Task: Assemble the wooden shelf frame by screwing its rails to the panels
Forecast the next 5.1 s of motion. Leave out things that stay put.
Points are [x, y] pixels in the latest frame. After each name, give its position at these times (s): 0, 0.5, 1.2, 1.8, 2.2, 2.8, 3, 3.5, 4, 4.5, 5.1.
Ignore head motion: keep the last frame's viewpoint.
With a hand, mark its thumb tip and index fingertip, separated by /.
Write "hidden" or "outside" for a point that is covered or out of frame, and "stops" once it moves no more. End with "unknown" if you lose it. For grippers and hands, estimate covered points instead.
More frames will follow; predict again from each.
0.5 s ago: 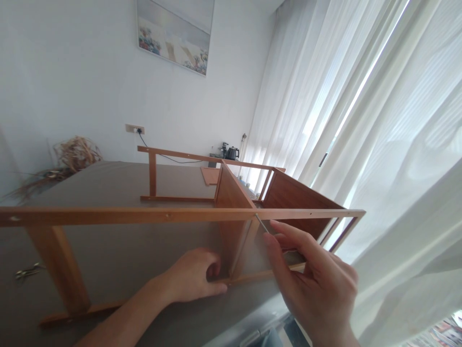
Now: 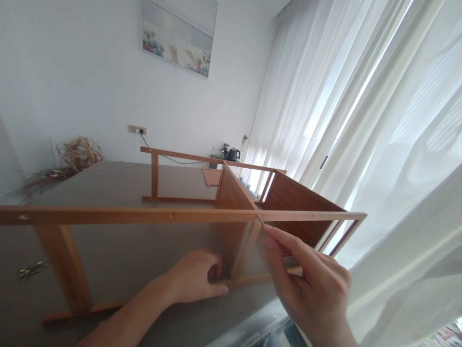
left hand: [225, 291]/[215, 281] [226, 292]/[216, 282] [226, 291]/[215, 281] [225, 291]/[215, 281] [225, 290]/[214, 281] [249, 264]/[247, 238] [247, 263]/[248, 241] [240, 264]/[237, 259] [246, 265]/[237, 241] [240, 265]/[229, 237] [241, 265]/[230, 234]
right hand: [274, 244]/[265, 231] [274, 243]/[264, 231] [274, 242]/[262, 230] [270, 241]/[261, 232] [296, 262]/[287, 250] [250, 254]/[243, 232] [248, 259]/[241, 235] [251, 259]/[246, 236] [254, 260]/[245, 238] [250, 261]/[241, 239] [246, 262]/[241, 240]

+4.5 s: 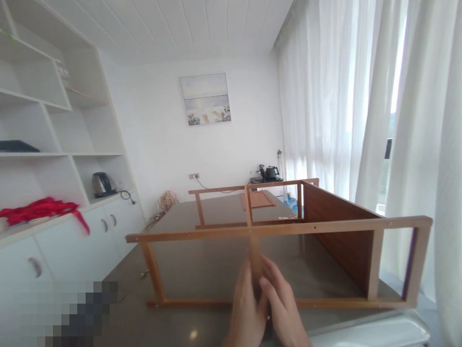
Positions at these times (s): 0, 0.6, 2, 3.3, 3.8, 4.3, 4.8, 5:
wooden shelf frame: [252, 230] [249, 230] [253, 238] [251, 232] [253, 233] [250, 218] [246, 208] [248, 208]
metal hex key: hidden hidden hidden hidden [279, 275] [283, 247] [278, 231] [280, 231]
left hand: [262, 283]/[251, 254] [262, 282]/[249, 251] [255, 302]/[260, 293] [248, 302]/[254, 303] [249, 301]/[253, 307] [249, 276]/[248, 277] [246, 261]/[241, 251] [245, 263]/[241, 250]
right hand: [263, 276]/[258, 256] [262, 278]/[260, 257] [269, 302]/[260, 267] [274, 301]/[267, 269] [283, 311]/[274, 273] [282, 281]/[276, 253] [275, 262]/[269, 235] [276, 261]/[270, 234]

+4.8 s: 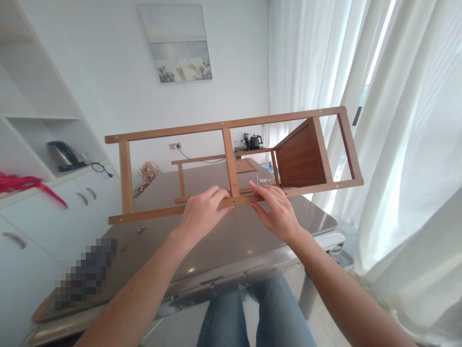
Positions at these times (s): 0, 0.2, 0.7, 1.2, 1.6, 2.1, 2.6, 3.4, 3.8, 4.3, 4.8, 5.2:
small metal screw: hidden hidden hidden hidden hidden [194, 252] [221, 194] [238, 202] [240, 202] [237, 204] stops
left hand: [231, 206]/[227, 199] [230, 206]/[227, 197] [162, 239]/[166, 239] [149, 226]/[145, 220] [148, 224]/[148, 226] [189, 250]/[196, 253] [218, 200]/[218, 194] [232, 210]/[243, 206] [233, 208]/[243, 203] [233, 204]/[239, 199] [234, 207]/[236, 204] [232, 208]/[236, 207]

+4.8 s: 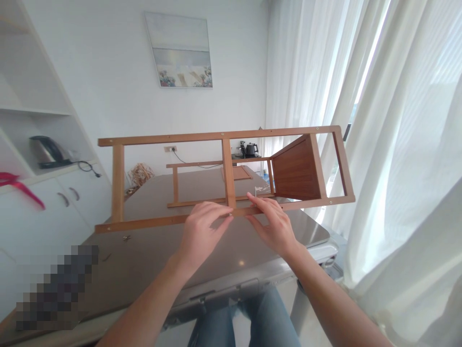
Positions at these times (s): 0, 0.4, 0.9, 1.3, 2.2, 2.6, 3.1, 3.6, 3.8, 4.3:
metal hex key: [256, 192] [256, 191] [256, 192] [256, 192] [256, 192] [257, 192] [257, 200] [240, 221] stops
right hand: [251, 214]/[250, 195] [250, 214]/[249, 195] [250, 214]/[249, 195] [250, 215]/[249, 195] [250, 215]/[249, 195] [251, 215]/[249, 195] [259, 220]/[253, 208] [249, 231]/[244, 229] stops

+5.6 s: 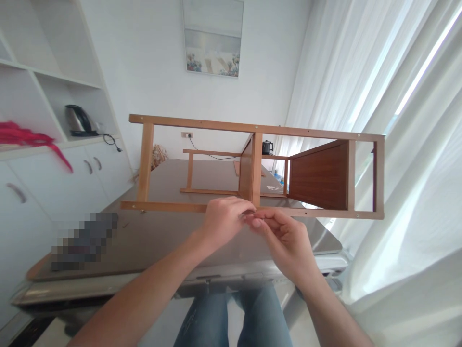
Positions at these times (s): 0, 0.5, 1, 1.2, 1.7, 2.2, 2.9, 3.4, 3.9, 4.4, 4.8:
left hand: [251, 212]/[255, 214] [255, 213]/[254, 209] [257, 213]/[254, 211] [257, 215]/[254, 210] [252, 213]/[254, 209] [251, 211]/[254, 208] stops
right hand: [254, 224]/[253, 220] [261, 224]/[260, 223] [260, 214]/[258, 213] [261, 218]/[258, 219] [260, 222]/[253, 220] [258, 225]/[253, 217] [259, 218]/[258, 218] [259, 219]/[257, 213] [261, 224]/[251, 214] [258, 220]/[256, 227] [259, 219]/[258, 221]

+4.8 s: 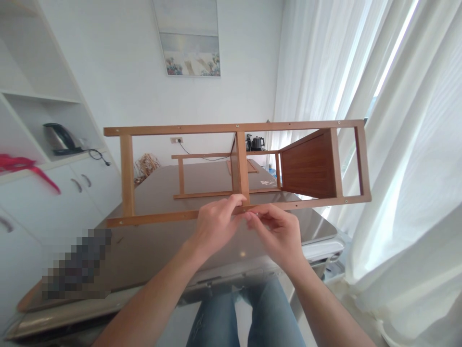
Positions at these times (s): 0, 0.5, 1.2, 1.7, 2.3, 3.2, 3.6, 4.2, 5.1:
metal hex key: [246, 214] [247, 217] [251, 222] [244, 217] [247, 218] [242, 224] [244, 220] stops
right hand: [248, 216]/[248, 218] [251, 223]/[251, 218] [253, 232]/[247, 217] [248, 219]/[250, 227] [251, 221]/[256, 228] [248, 237]/[242, 227] [248, 226]/[250, 231] [248, 223]/[249, 224] [247, 229]/[246, 224]

